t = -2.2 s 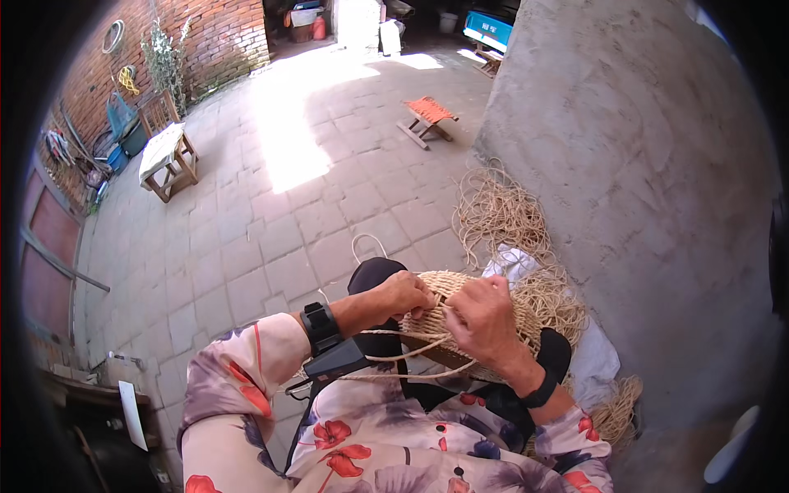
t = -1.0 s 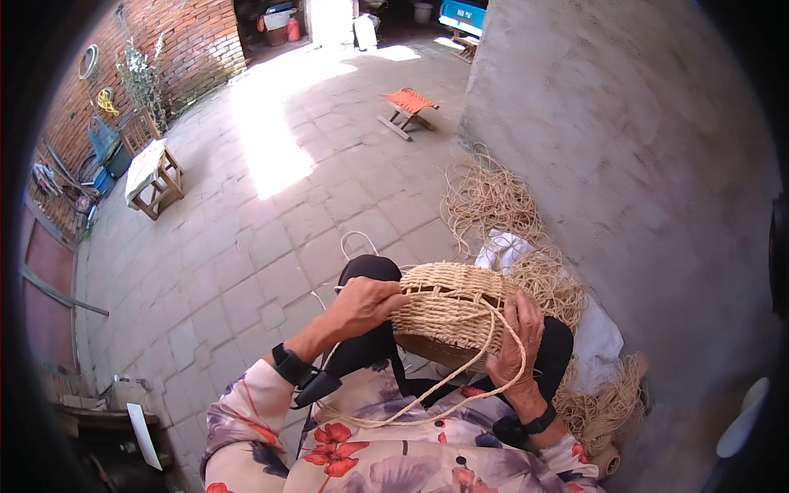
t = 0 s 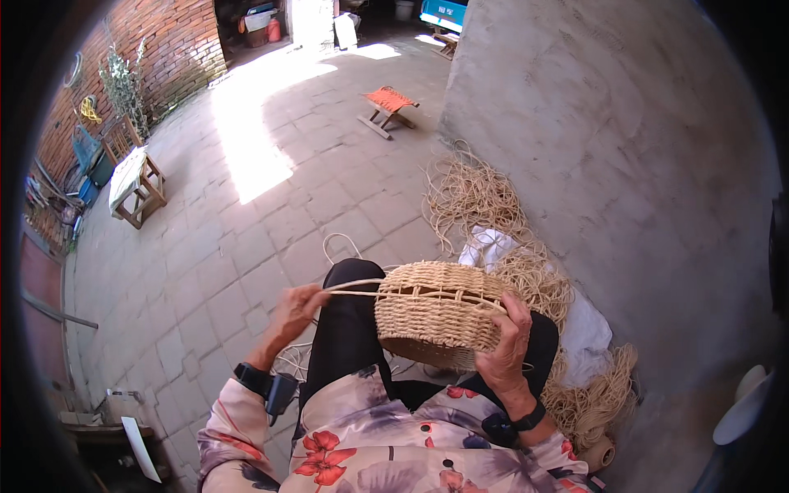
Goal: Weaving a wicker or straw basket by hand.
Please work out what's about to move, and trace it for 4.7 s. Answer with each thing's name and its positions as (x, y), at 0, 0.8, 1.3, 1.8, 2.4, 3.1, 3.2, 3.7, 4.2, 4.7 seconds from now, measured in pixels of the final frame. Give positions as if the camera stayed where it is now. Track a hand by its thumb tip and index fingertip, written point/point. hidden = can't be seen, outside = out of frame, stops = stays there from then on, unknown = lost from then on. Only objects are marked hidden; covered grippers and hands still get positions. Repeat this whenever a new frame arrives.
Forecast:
woven straw basket: (441, 311) (437, 308) (431, 307) (420, 317) (441, 323) stops
straw weaving cord: (355, 287) (341, 294) (339, 293) (328, 291) (333, 302) (367, 299) (439, 353) (401, 382) (422, 354) (417, 356)
left hand: (324, 295)/(322, 302) (380, 329)/(372, 316) (371, 323)/(361, 316) (384, 329)/(381, 325) (425, 328)/(432, 299) (355, 307)/(359, 287) (406, 385)/(421, 353) (441, 312)/(450, 305) (415, 305)/(419, 298) (419, 309)/(427, 301)
right hand: (472, 333)/(494, 315) (446, 342)/(462, 293) (508, 312)/(503, 296) (495, 331)/(493, 326) (515, 334)/(515, 327) (528, 318)/(534, 303) (512, 333)/(541, 275) (486, 336)/(487, 325) (487, 305)/(490, 300) (475, 312)/(475, 307)

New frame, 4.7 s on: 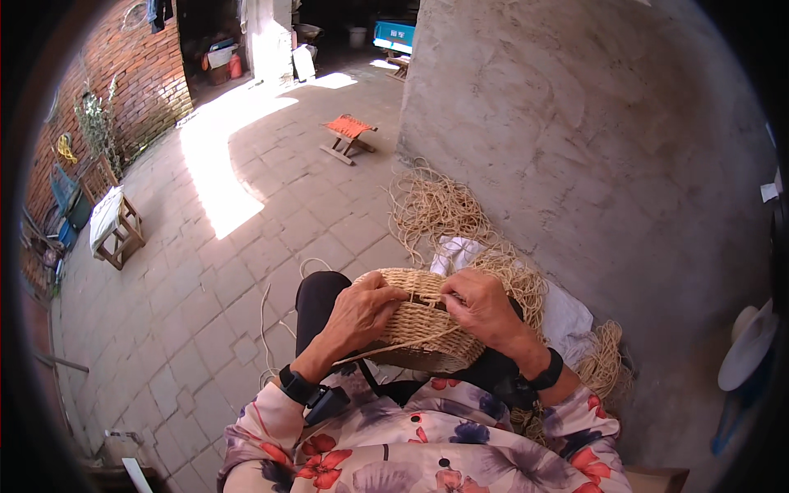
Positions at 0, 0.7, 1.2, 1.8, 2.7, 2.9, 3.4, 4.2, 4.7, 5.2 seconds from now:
woven straw basket: (417, 318) (416, 318) (413, 317) (412, 323) (400, 317) (404, 317) (418, 317) stops
straw weaving cord: (401, 345) (412, 348) (405, 362) (419, 359) (371, 358) (384, 354) (392, 354) (396, 359) (400, 363) (384, 356)
left hand: (397, 303)/(403, 295) (416, 305)/(418, 299) (417, 303)/(418, 301) (421, 295)/(417, 292) (372, 259)/(372, 243) (386, 289)/(388, 281) (406, 298)/(409, 292) (408, 303)/(411, 296) (400, 311)/(398, 308) (342, 289)/(340, 289)
right hand: (447, 297)/(446, 293) (458, 305)/(460, 300) (439, 309)/(435, 299) (447, 310)/(442, 291) (405, 283)/(400, 268) (430, 290)/(430, 284) (427, 295)/(427, 290) (427, 302)/(422, 286) (427, 308)/(423, 291) (509, 303)/(509, 294)

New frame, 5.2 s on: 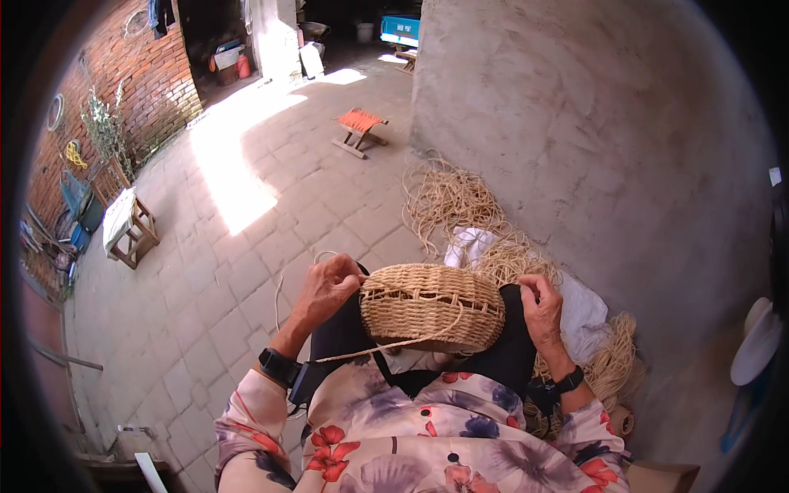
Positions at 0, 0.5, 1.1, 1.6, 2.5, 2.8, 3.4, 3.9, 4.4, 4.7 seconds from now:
straw weaving cord: (394, 345) (400, 357) (302, 302) (515, 324) (515, 316) (274, 319) (333, 267) (287, 306) (327, 272) (336, 275)
left hand: (352, 279)/(351, 279) (362, 278)/(365, 266) (242, 295)/(231, 282) (379, 307)/(378, 305) (367, 303)/(362, 302) (184, 328)/(181, 325) (383, 305)/(385, 299) (180, 317)/(177, 315) (372, 300)/(370, 286) (386, 308)/(385, 300)
right hand: (520, 290)/(520, 282) (456, 326)/(467, 324) (610, 325)/(607, 336) (530, 304)/(534, 308) (532, 296)/(539, 305) (538, 299)/(545, 309) (531, 294)/(542, 304) (533, 296)/(540, 305) (482, 302)/(478, 297) (479, 309)/(474, 305)

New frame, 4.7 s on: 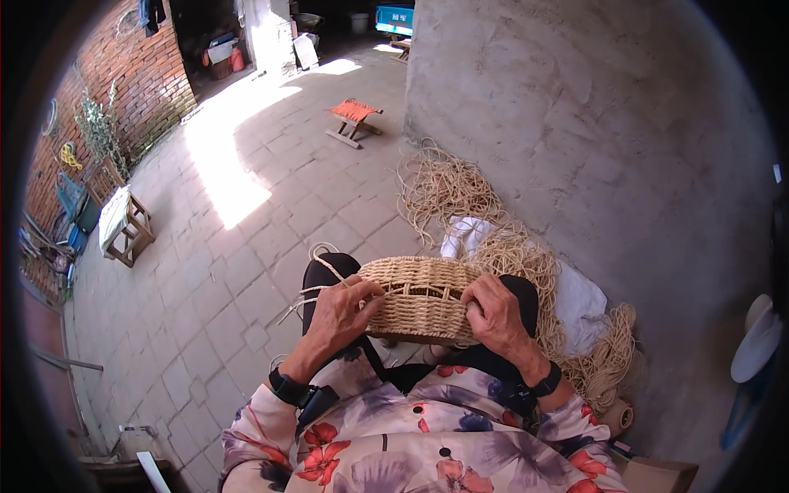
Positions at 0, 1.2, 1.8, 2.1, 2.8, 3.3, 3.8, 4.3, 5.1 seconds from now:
straw weaving cord: (327, 267) (326, 308) (398, 348) (401, 354) (403, 330) (414, 316) (408, 333) (417, 334) (378, 329)
left hand: (379, 301)/(377, 293) (318, 346)/(330, 333) (374, 295)/(379, 290) (383, 294)/(387, 285) (389, 279)/(390, 273) (394, 326)/(392, 316) (398, 290)/(397, 284) (395, 291)/(392, 287) (385, 273)/(405, 258)
right hand: (475, 302)/(470, 298) (456, 294)/(453, 277) (437, 292)/(432, 283) (428, 286)/(422, 277) (422, 275)/(425, 267) (420, 279)/(427, 273) (419, 285)/(425, 277) (410, 285)/(414, 280) (406, 298)/(419, 299)

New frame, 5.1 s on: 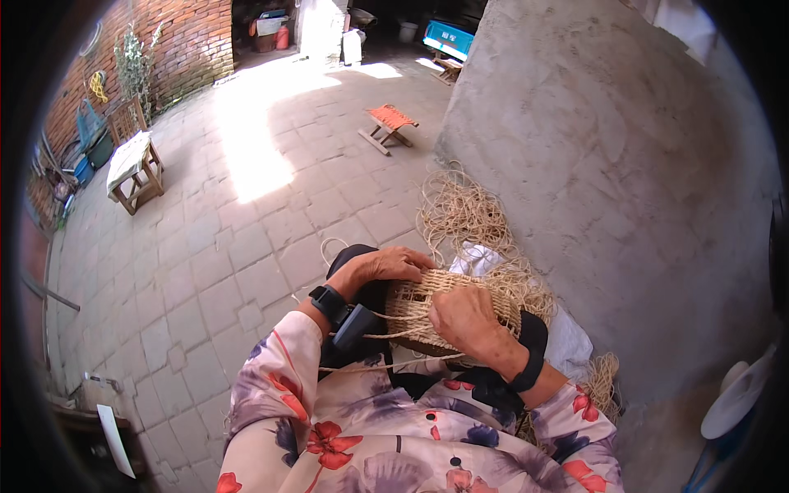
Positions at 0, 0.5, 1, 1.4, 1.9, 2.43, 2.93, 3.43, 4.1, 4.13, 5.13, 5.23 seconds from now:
woven straw basket: (450, 314) (452, 312) (442, 311) (447, 310) (453, 307) (460, 309) (494, 322) (455, 309) (445, 306) stops
straw weaving cord: (401, 333) (396, 333) (451, 368) (452, 370) (454, 366) (506, 357) (482, 380) (457, 346) (418, 339) (418, 339) (436, 347) (435, 348)
left hand: (416, 281)/(435, 271) (406, 295)/(440, 266) (462, 303)/(483, 292) (469, 310)/(487, 299) (483, 316)/(483, 311) (485, 311)/(487, 305) (498, 281)/(501, 270) (456, 312)/(457, 309) (451, 301)/(450, 300) (450, 300)/(449, 298) (432, 295)/(426, 283) (429, 306)/(423, 296)
right hand: (435, 309)/(445, 311) (439, 305)/(447, 304) (488, 325)/(488, 331) (490, 327)/(484, 325) (501, 316)/(486, 317) (534, 308)/(533, 300) (520, 311)/(518, 295) (488, 322)/(492, 319) (470, 306)/(462, 315) (470, 305)/(462, 315) (484, 291)/(473, 287) (483, 296)/(475, 294)

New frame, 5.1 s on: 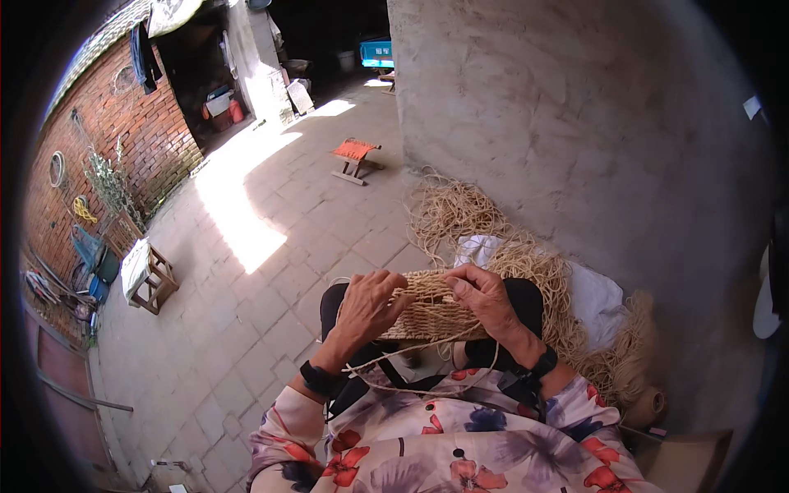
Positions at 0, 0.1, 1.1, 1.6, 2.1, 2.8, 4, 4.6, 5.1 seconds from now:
woven straw basket: (425, 306) (430, 306) (436, 305) (440, 305) (439, 305) (434, 307) (436, 306) stops
straw weaving cord: (425, 345) (428, 346) (328, 294) (503, 304) (332, 296) (372, 311) (348, 350) stops
left hand: (408, 299)/(401, 290) (413, 310)/(404, 303) (251, 248)/(259, 266) (418, 300)/(406, 290) (277, 294)/(278, 301) (362, 295)/(364, 300) (423, 315)/(421, 308) (427, 311)/(425, 308) (409, 312)/(410, 304)
right hand: (449, 281)/(440, 280) (454, 285)/(448, 286) (539, 295)/(538, 294) (527, 296)/(528, 292) (530, 298)/(531, 294) (474, 312)/(467, 305) (446, 297)/(446, 293) (439, 307)/(438, 302) (444, 298)/(446, 294)

